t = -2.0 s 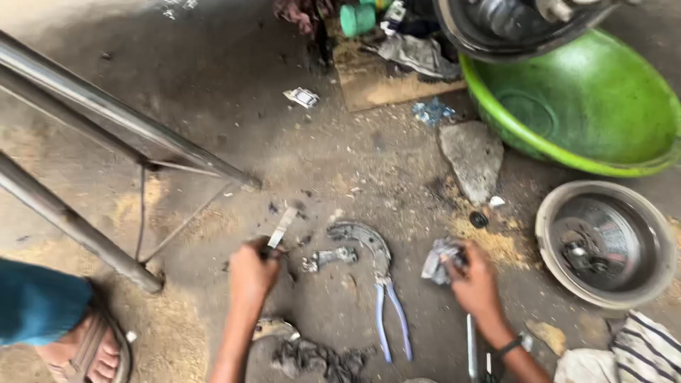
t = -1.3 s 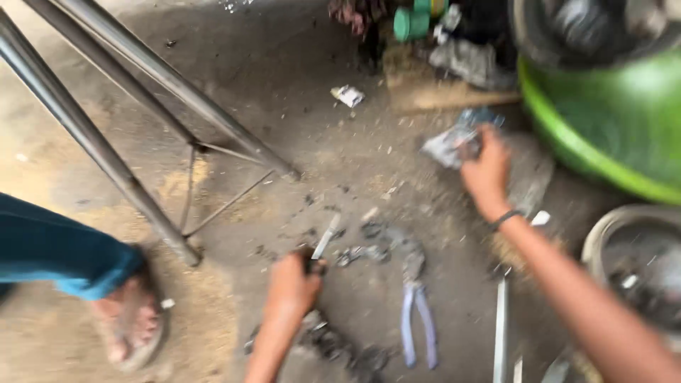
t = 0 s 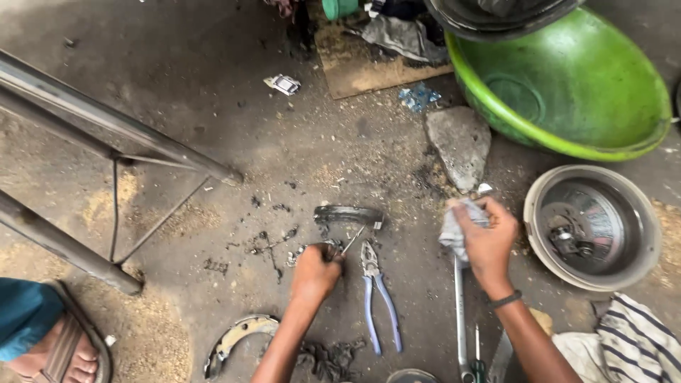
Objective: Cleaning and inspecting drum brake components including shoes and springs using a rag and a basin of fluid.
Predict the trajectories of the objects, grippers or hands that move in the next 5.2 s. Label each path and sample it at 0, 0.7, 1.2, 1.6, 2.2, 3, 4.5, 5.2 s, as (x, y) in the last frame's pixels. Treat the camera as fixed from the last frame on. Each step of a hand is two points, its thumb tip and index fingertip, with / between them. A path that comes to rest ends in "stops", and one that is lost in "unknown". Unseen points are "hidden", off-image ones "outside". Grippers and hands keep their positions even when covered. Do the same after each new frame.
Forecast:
dark greasy curved brake shoe: (349, 214) (361, 211) (362, 207) (367, 207) (360, 203) (350, 199) (359, 203) (360, 209)
grey stained rag: (460, 226) (397, 218) (395, 227) (400, 229) (397, 217) (383, 216) (399, 224) (398, 228)
green-handled screwdriver: (343, 252) (327, 240) (371, 245) hidden hidden hidden hidden hidden
left hand: (341, 257)/(336, 261) (327, 250)/(323, 242) (366, 261)/(361, 262) (359, 258)/(351, 253) (344, 245)/(341, 244) (337, 247)/(333, 244) (332, 218)/(330, 215) (337, 226)/(332, 223)
right hand: (455, 206)/(459, 209) (398, 215)/(401, 200) (403, 225)/(406, 208) (406, 227)/(408, 211) (404, 221)/(397, 206) (382, 225)/(386, 200) (393, 216)/(404, 198) (391, 218)/(400, 205)

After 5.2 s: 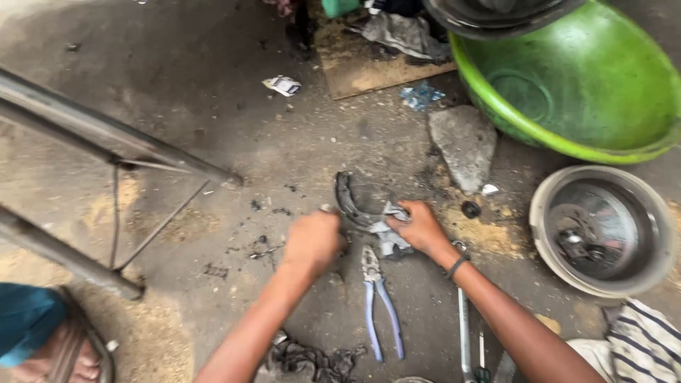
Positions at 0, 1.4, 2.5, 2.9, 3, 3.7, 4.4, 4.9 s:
dark greasy curved brake shoe: (352, 212) (360, 223) (369, 203) (374, 206) (371, 206) (366, 201) (365, 199) (383, 208)
grey stained rag: (392, 230) (384, 223) (401, 233) (401, 247) (399, 246) (385, 238) (393, 230) (419, 196)
green-handled screwdriver: hidden (322, 225) (315, 220) hidden hidden hidden (306, 229) (311, 248)
left hand: (329, 229)/(324, 226) (345, 227)/(343, 228) (312, 227)/(310, 232) (341, 242)/(342, 242) (367, 247)/(366, 245) (337, 223)/(337, 227) (317, 220)/(317, 223) (326, 245)/(323, 239)
right hand: (385, 219)/(393, 206) (380, 221)/(385, 200) (408, 234)/(405, 228) (410, 246)/(403, 237) (410, 251)/(404, 242) (397, 234)/(393, 230) (407, 228)/(396, 217) (425, 199)/(418, 182)

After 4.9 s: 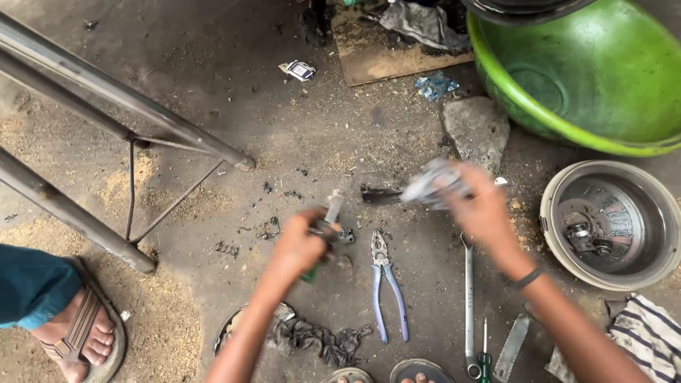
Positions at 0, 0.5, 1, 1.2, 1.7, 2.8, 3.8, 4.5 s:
dark greasy curved brake shoe: (389, 196) (389, 196) (389, 196) (389, 196) (389, 196) (389, 196) (375, 197) (375, 198)
grey stained rag: (434, 185) (436, 169) (446, 302) (406, 317) (509, 353) (450, 381) stops
green-handled screwdriver: (325, 232) (397, 272) (325, 358) hidden hidden (317, 346) stops
flat metal scraper blade: (512, 347) (512, 347) (512, 347) (512, 347) hidden (446, 265) (338, 216) (343, 214)
left hand: (340, 228)/(337, 223) (395, 288)/(389, 270) (324, 356)/(309, 329) (408, 331)/(403, 295) (401, 322)/(406, 275) (445, 295)/(446, 285) (334, 221)/(328, 227) (339, 221)/(336, 223)
right hand: (440, 189)/(434, 171) (439, 171)/(444, 159) (493, 274)/(475, 270) (427, 325)/(418, 303) (518, 358)/(540, 345) (440, 281)/(447, 267) (395, 195)/(408, 187) (399, 200)/(407, 189)

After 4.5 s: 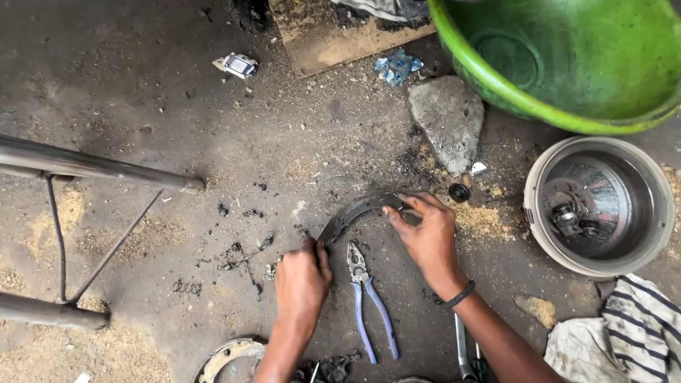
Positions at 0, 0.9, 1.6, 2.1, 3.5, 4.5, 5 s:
dark greasy curved brake shoe: (360, 206) (365, 223) (363, 216) (366, 211) (373, 206) (381, 203) (380, 204)
flat metal scraper blade: (323, 236) (326, 246) (325, 225) (339, 222) (364, 213) (384, 222) (392, 241)
left hand: (319, 245)/(316, 245) (322, 265)/(319, 263) (333, 240)/(332, 243) (338, 233)/(338, 237) (358, 219)/(359, 220) (376, 231)/(377, 229) (381, 254)/(378, 247)
right hand: (388, 211)/(397, 196) (401, 250)/(407, 245) (392, 253)/(393, 253) (397, 246)/(399, 245) (399, 249)/(404, 246) (407, 248)/(416, 238) (404, 247)/(413, 242)

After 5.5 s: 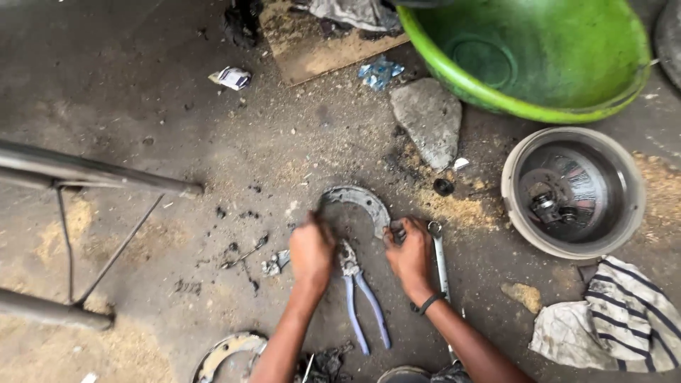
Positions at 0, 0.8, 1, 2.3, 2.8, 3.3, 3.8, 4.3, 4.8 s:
dark greasy curved brake shoe: (363, 198) (363, 191) (364, 200) (350, 210) (361, 204) (361, 204) (330, 241) (347, 253) (346, 254)
flat metal scraper blade: (318, 209) (365, 204) (332, 187) (273, 204) (281, 223) (280, 232) (277, 234) (316, 230) (315, 255)
left hand: (325, 219)/(320, 218) (360, 212)/(360, 209) (333, 204)/(332, 206) (272, 223)/(275, 223) (279, 234)/(276, 229) (280, 243)/(274, 238) (277, 248)/(271, 241) (303, 245)/(305, 233) (310, 262)/(310, 251)
right hand: (388, 232)/(395, 230) (388, 231)/(395, 227) (387, 230)/(393, 227) (376, 247)/(378, 243) (425, 213)/(428, 211) (367, 203)/(375, 176) (342, 266)/(349, 258) (371, 267)/(387, 236) (370, 262)/(383, 234)

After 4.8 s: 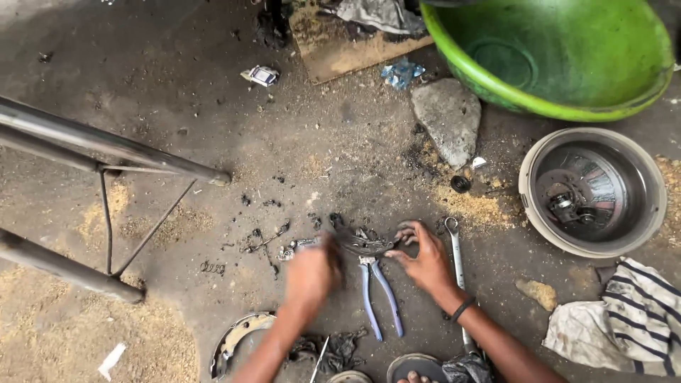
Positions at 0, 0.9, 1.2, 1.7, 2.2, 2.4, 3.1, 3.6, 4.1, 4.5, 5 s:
dark greasy curved brake shoe: (364, 246) (412, 206) (408, 220) (405, 216) (404, 215) (406, 214) (399, 214) (399, 214) (399, 214) (399, 214) (416, 213)
grey stained rag: (466, 369) (466, 369) (466, 369) (466, 369) (466, 369) (466, 369) (466, 369) (462, 354) (362, 257) (329, 282) (376, 226)
flat metal scraper blade: (335, 244) (399, 228) (386, 222) (365, 210) (374, 216) (383, 216) (313, 184) (310, 202) stops
left hand: (330, 249)/(331, 240) (390, 244)/(391, 235) (382, 251)/(374, 225) (363, 225)/(357, 221) (370, 229)/(368, 220) (377, 235)/(375, 217) (307, 196)/(307, 182) (468, 354)/(453, 327) (319, 253)/(329, 251) (302, 278)/(329, 272) (381, 227)/(360, 211)
right hand: (387, 254)/(401, 227) (428, 186)/(420, 175) (438, 208)/(439, 196) (435, 246)/(440, 246) (433, 245)/(438, 246) (429, 243)/(435, 243) (472, 298)/(494, 272) (467, 326)/(468, 313) (428, 228)/(421, 218) (394, 262)/(389, 250) (441, 223)/(448, 200)

